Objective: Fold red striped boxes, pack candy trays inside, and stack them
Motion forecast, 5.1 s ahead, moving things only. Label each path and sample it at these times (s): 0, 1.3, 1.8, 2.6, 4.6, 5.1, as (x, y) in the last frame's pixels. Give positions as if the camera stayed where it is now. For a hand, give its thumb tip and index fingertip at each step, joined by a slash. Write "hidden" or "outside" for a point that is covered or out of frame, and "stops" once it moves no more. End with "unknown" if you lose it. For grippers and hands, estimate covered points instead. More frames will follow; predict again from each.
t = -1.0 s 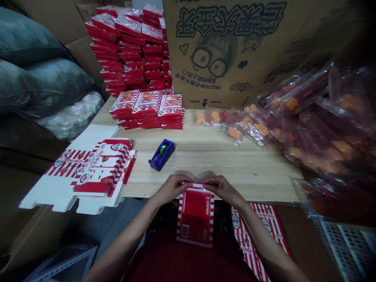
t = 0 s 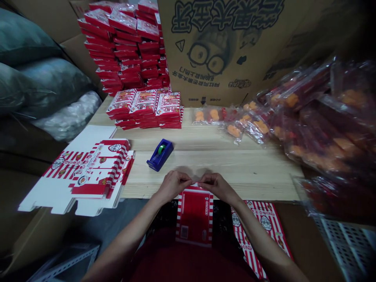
red striped box: (195, 216) (193, 215) (198, 174) (191, 173) (164, 99) (165, 100)
left hand: (193, 182)/(192, 185) (152, 158)/(152, 161) (150, 158)/(151, 164) (193, 175)/(186, 161) (174, 111)/(170, 103) (119, 162)/(103, 155)
right hand: (197, 184)/(201, 189) (205, 198)/(202, 193) (215, 178)/(212, 170) (201, 181)/(198, 180) unknown

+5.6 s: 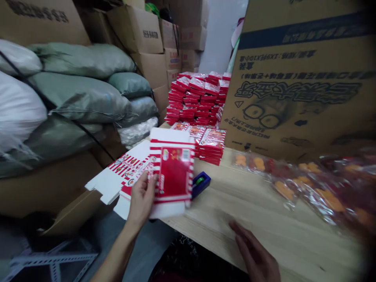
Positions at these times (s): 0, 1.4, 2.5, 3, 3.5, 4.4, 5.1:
red striped box: (171, 172) (254, 252) (239, 250) (242, 258) (226, 275) (229, 274) (230, 268)
left hand: (159, 178)/(162, 175) (251, 273)/(251, 257) (221, 213)/(217, 196) (218, 215)/(219, 211) (214, 223)/(211, 232) (222, 232)/(230, 234) (227, 224)/(227, 231)
right hand: (236, 237)/(234, 217) (250, 254)/(247, 243) (259, 258)/(253, 237) (262, 246)/(258, 225) (246, 243)/(239, 246) (245, 243)/(238, 238) (241, 232)/(232, 229)

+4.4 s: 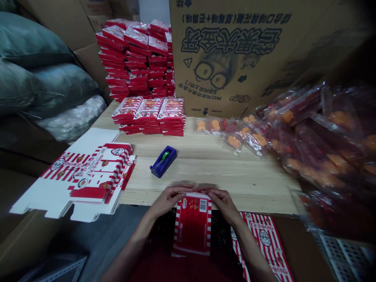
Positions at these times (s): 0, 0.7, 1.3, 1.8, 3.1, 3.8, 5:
red striped box: (193, 223) (194, 219) (194, 228) (195, 226) (200, 178) (211, 182) (202, 179)
left hand: (187, 193)/(194, 191) (191, 185)/(194, 189) (186, 207)/(194, 193) (158, 164)/(156, 168) (192, 173)/(186, 155) (198, 179)/(195, 171) (180, 171)/(182, 161)
right hand: (206, 193)/(201, 191) (202, 187)/(197, 187) (203, 203)/(198, 196) (206, 202)/(202, 197) (211, 184)/(204, 178) (238, 173)/(233, 161) unknown

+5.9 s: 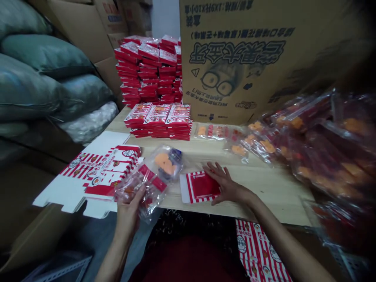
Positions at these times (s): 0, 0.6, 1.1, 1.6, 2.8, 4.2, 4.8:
red striped box: (201, 186) (207, 186) (208, 188) (207, 197) (204, 198) (196, 222) (197, 225)
candy tray in clear wrapper: (150, 180) (162, 204) (164, 203) (176, 203) hidden hidden hidden
left hand: (147, 186)/(144, 179) (158, 206)/(157, 204) (160, 203)/(159, 200) (173, 197)/(171, 189) (186, 189)/(192, 186) (191, 196)/(190, 193) (186, 192)/(188, 191)
right hand: (211, 202)/(204, 166) (210, 202)/(201, 172) (210, 204)/(201, 175) (211, 215)/(198, 184) (198, 211)/(207, 182) (210, 196)/(205, 194) (209, 199)/(207, 192)

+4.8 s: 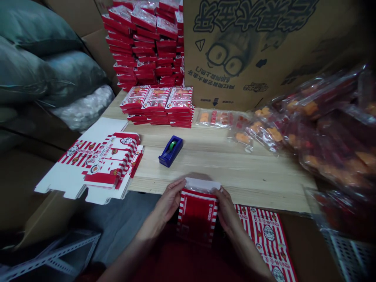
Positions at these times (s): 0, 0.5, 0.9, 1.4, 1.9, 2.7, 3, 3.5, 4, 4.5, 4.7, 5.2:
left hand: (187, 182)/(190, 180) (185, 183)/(190, 179) (186, 182)/(190, 179) (190, 187)/(193, 187) (190, 184)/(192, 183) (188, 194)/(196, 191) (192, 192)/(198, 188) (196, 190)/(203, 186) unknown
right hand: (211, 188)/(209, 181) (211, 188)/(208, 182) (212, 187)/(210, 186) (216, 183)/(208, 184) (214, 188)/(209, 181) (222, 200)/(214, 197) (215, 196)/(209, 193) (209, 193)/(204, 188) (207, 188)/(201, 184) (210, 202)/(203, 190) (210, 203)/(202, 192) (210, 194)/(208, 192)

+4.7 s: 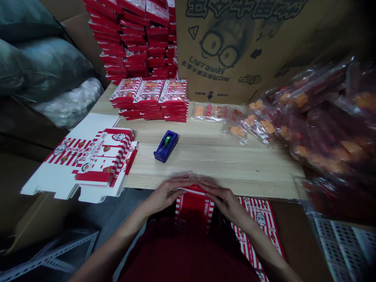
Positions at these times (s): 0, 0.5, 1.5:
red striped box: (194, 210) (197, 205) (201, 166)
left hand: (186, 192)/(196, 183) (166, 156)/(159, 150) (154, 158)/(153, 164)
right hand: (206, 195)/(198, 185) (206, 186)/(204, 185) (219, 165)/(217, 159)

